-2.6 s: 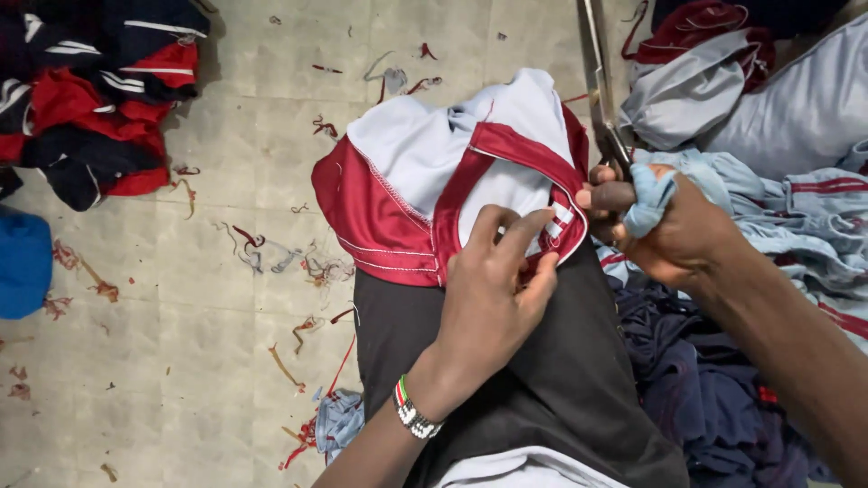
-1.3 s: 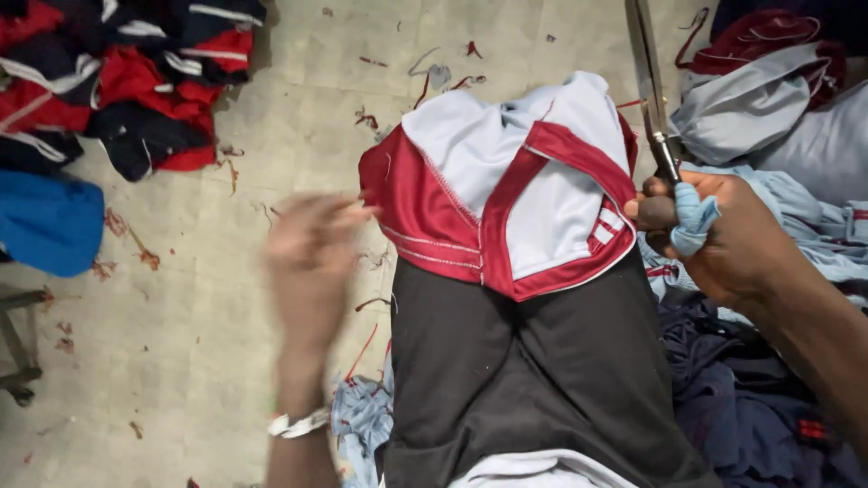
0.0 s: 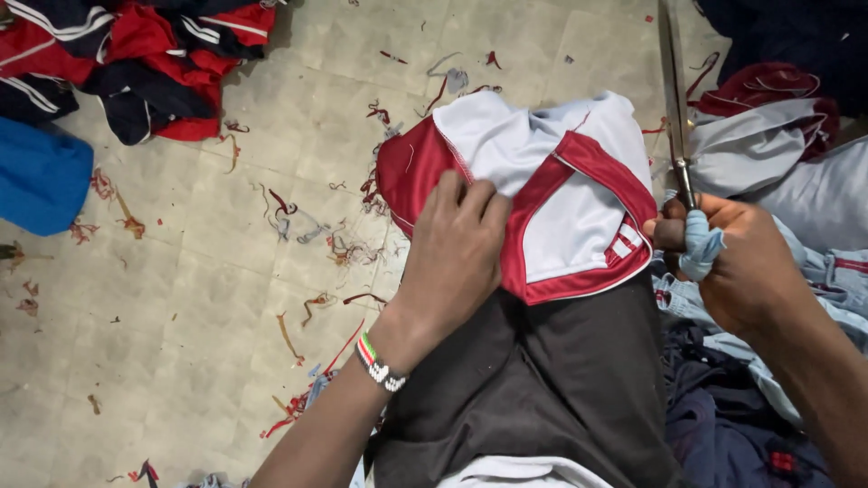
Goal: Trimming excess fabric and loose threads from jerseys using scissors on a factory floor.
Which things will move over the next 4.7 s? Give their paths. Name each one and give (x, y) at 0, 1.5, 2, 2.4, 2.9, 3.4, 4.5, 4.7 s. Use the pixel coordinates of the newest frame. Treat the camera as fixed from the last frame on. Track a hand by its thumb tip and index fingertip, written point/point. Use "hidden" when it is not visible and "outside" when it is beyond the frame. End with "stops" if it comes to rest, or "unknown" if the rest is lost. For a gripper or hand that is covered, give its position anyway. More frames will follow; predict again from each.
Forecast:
large metal scissors with cloth-wrapped handle: (679, 142) (592, 342) (567, 321) (652, 242) (647, 267) (625, 260) (600, 248) (586, 230)
white and maroon jersey: (518, 192) (512, 195) (513, 191) (531, 195) (541, 180) (555, 182) (544, 186) (544, 183)
left hand: (490, 228)/(498, 209) (458, 241)/(453, 235) (458, 243)/(460, 235) (471, 143)/(490, 120) (587, 146)/(588, 133) (558, 155)/(575, 143) (536, 144)/(539, 149) (534, 145)/(537, 149)
right hand: (653, 228)/(668, 228) (708, 431)/(704, 434) (637, 442)/(639, 421) (708, 317)/(677, 346) (714, 337)/(698, 368) (698, 336)/(661, 358) (671, 320)/(649, 352) (652, 297)/(628, 319)

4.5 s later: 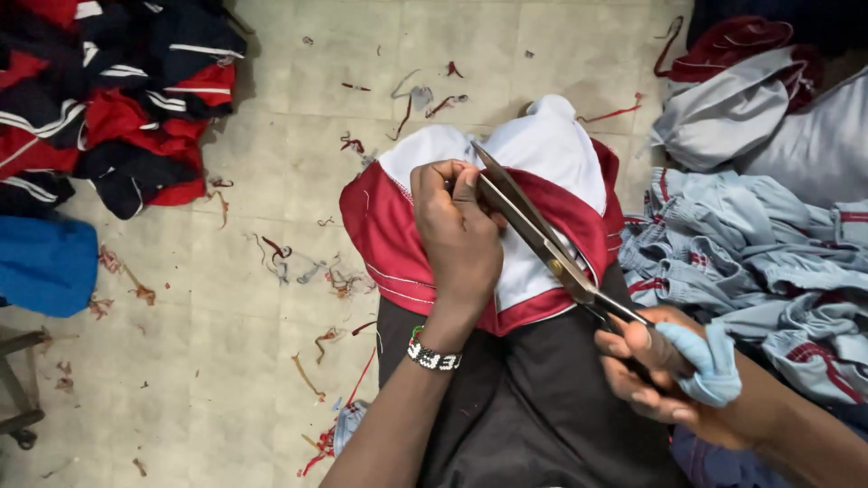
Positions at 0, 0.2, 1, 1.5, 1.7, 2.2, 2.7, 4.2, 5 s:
large metal scissors with cloth-wrapped handle: (559, 264) (541, 248) (734, 118) (596, 56) (542, 38) outside outside (407, 149) (460, 163)
white and maroon jersey: (486, 214) (484, 211) (491, 202) (444, 204) (414, 189) (437, 171) (534, 135) (469, 229) (470, 220)
left hand: (470, 173)/(474, 176) (467, 175)/(471, 178) (565, 249)/(591, 226) (368, 265)/(363, 229) (504, 263)/(504, 184) (325, 210)/(310, 193) (277, 150)/(269, 151) (315, 265)/(264, 186) (369, 277)/(351, 196)
right hand: (638, 333)/(626, 365) (617, 309)/(598, 336) (690, 228)/(726, 250) (578, 169)/(588, 137) (576, 145)/(585, 131) (603, 76)/(599, 60) (782, 219)/(794, 200) (431, 235)/(445, 229) (455, 289)/(476, 262)

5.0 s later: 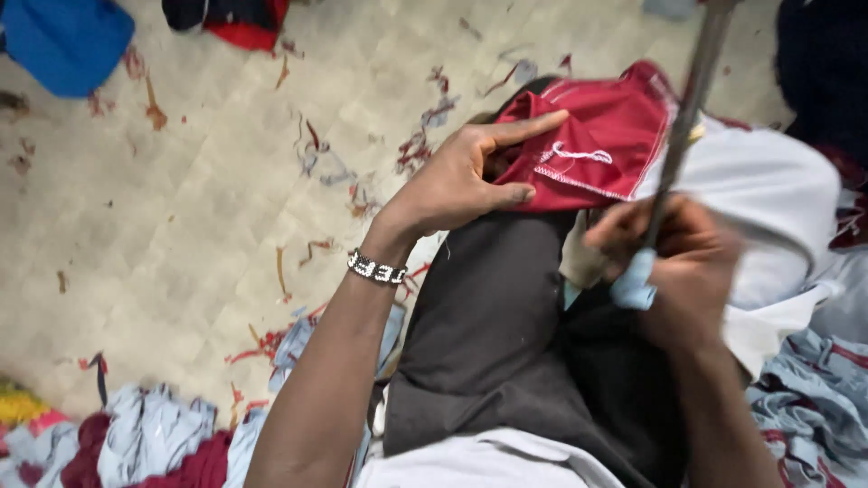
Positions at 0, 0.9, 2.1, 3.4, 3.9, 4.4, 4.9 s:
large metal scissors with cloth-wrapped handle: (681, 136) (577, 265) (566, 298) (578, 323) (554, 285) (558, 282) (595, 268)
white and maroon jersey: (692, 183) (715, 197) (692, 212) (718, 220) (715, 211) (723, 217) (707, 210)
left hand: (521, 198)/(562, 115) (533, 176)/(547, 154) (519, 166)/(522, 176) (524, 189)/(531, 192) (522, 188)/(529, 189) (528, 193)/(531, 198) (437, 161)/(446, 161)
right hand: (592, 248)/(628, 232) (609, 319)/(593, 357) (601, 371)/(588, 393) (628, 418)/(612, 412) (610, 363)/(592, 378) (611, 351)/(590, 375) (615, 347)/(590, 356)

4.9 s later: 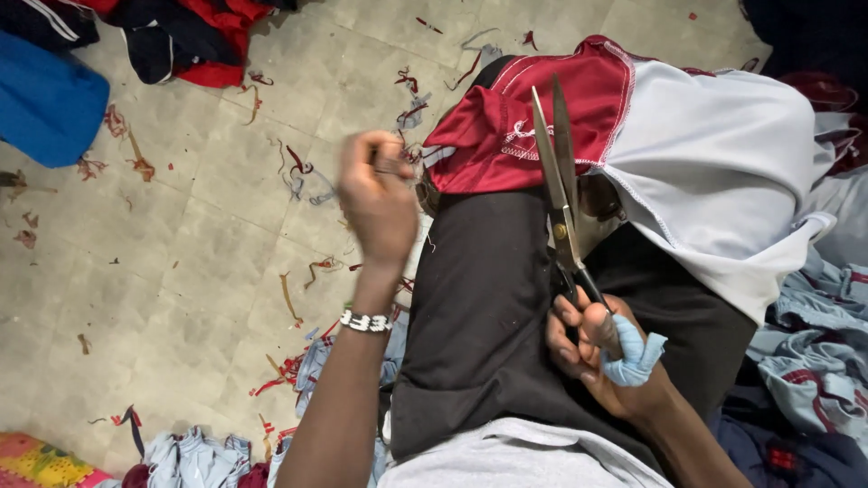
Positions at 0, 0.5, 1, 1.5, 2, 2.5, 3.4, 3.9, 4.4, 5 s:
large metal scissors with cloth-wrapped handle: (562, 230) (558, 239) (568, 279) (646, 293) (691, 345) (656, 317) (617, 289) (626, 122) (571, 83) (585, 80)
white and maroon jersey: (658, 152) (666, 149) (670, 151) (680, 163) (651, 158) (633, 159) (600, 163) (602, 148) (579, 153) (595, 150)
left hand: (389, 151)/(397, 149) (491, 156)/(501, 144) (468, 154)/(476, 139) (536, 149)/(540, 135) (586, 177)/(550, 183) (545, 238)/(541, 170) (510, 227)/(494, 172) (514, 233)/(515, 182) (480, 200)/(490, 174) (499, 197)/(503, 163)
right hand: (591, 305)/(571, 319) (592, 304)/(572, 326) (599, 384)/(594, 368) (633, 415)/(680, 416) (666, 457)/(732, 447) (636, 422)/(696, 410) (603, 400)/(657, 365) (547, 237)/(590, 183) (536, 220)/(562, 195) (548, 185)/(569, 177)

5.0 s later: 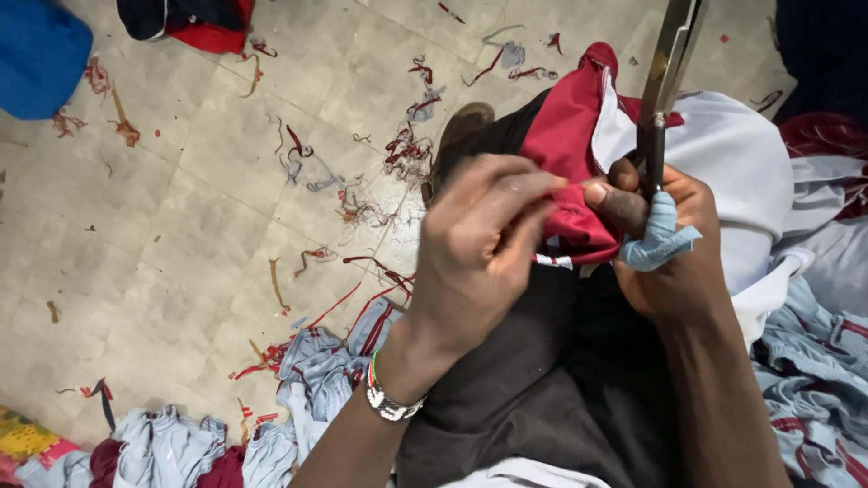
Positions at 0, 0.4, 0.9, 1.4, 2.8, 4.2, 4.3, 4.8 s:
large metal scissors with cloth-wrapped handle: (660, 84) (636, 84) (645, 84) (638, 85) (693, 203) (628, 184) (609, 194) (663, 304)
white and maroon jersey: (665, 169) (665, 170) (659, 167) (655, 168) (629, 182) (630, 180) (629, 181) (623, 167)
left hand: (547, 211)/(560, 175) (524, 211)/(545, 202) (516, 226)/(538, 196) (506, 215)/(514, 219) (478, 200)/(487, 197) (452, 172)/(458, 199) (432, 144)/(442, 146) (506, 196)/(467, 107)
right hand: (597, 198)/(622, 192) (578, 200)/(602, 198) (585, 198)/(608, 194) (581, 200)/(603, 196) (797, 236)/(817, 235) (567, 291)/(596, 272) (583, 298)/(615, 286) (671, 425)/(712, 393)

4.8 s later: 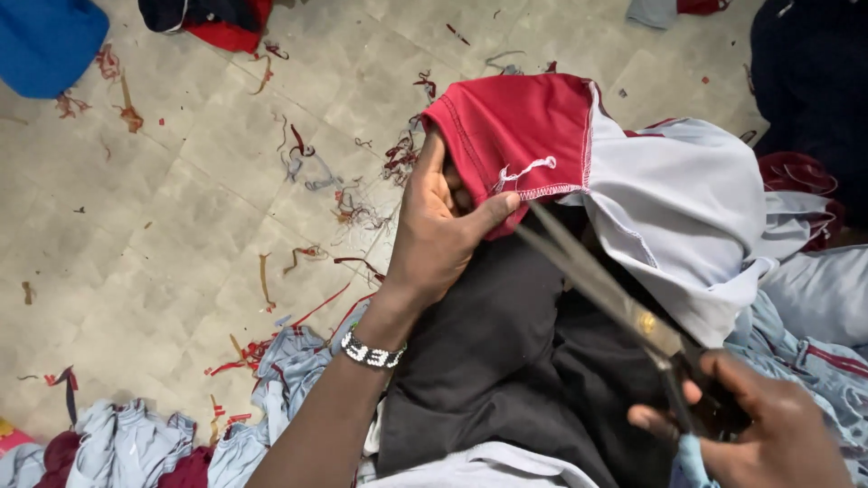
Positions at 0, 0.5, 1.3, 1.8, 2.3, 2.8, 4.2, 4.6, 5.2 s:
large metal scissors with cloth-wrapped handle: (646, 323) (616, 317) (567, 286) (561, 271) (556, 268) (564, 268) (568, 276) (579, 280) (578, 282)
white and maroon jersey: (624, 183) (625, 193) (621, 195) (623, 201) (617, 199) (622, 197) (633, 199) stops
left hand: (515, 202)/(485, 118) (503, 238)/(491, 153) (505, 269)/(481, 187) (501, 270)/(499, 171) (490, 251)/(480, 200) (485, 225)/(485, 197) (513, 255)/(506, 183) (512, 252)/(516, 179) (520, 262)/(511, 167)
right hand: (650, 438)/(689, 408) (612, 425)/(667, 415) (547, 393)/(596, 371) (542, 373)/(594, 369) (535, 372)/(591, 346) (550, 367)/(600, 360) (549, 382)/(602, 356) (561, 391)/(614, 378) (563, 386)/(615, 378)

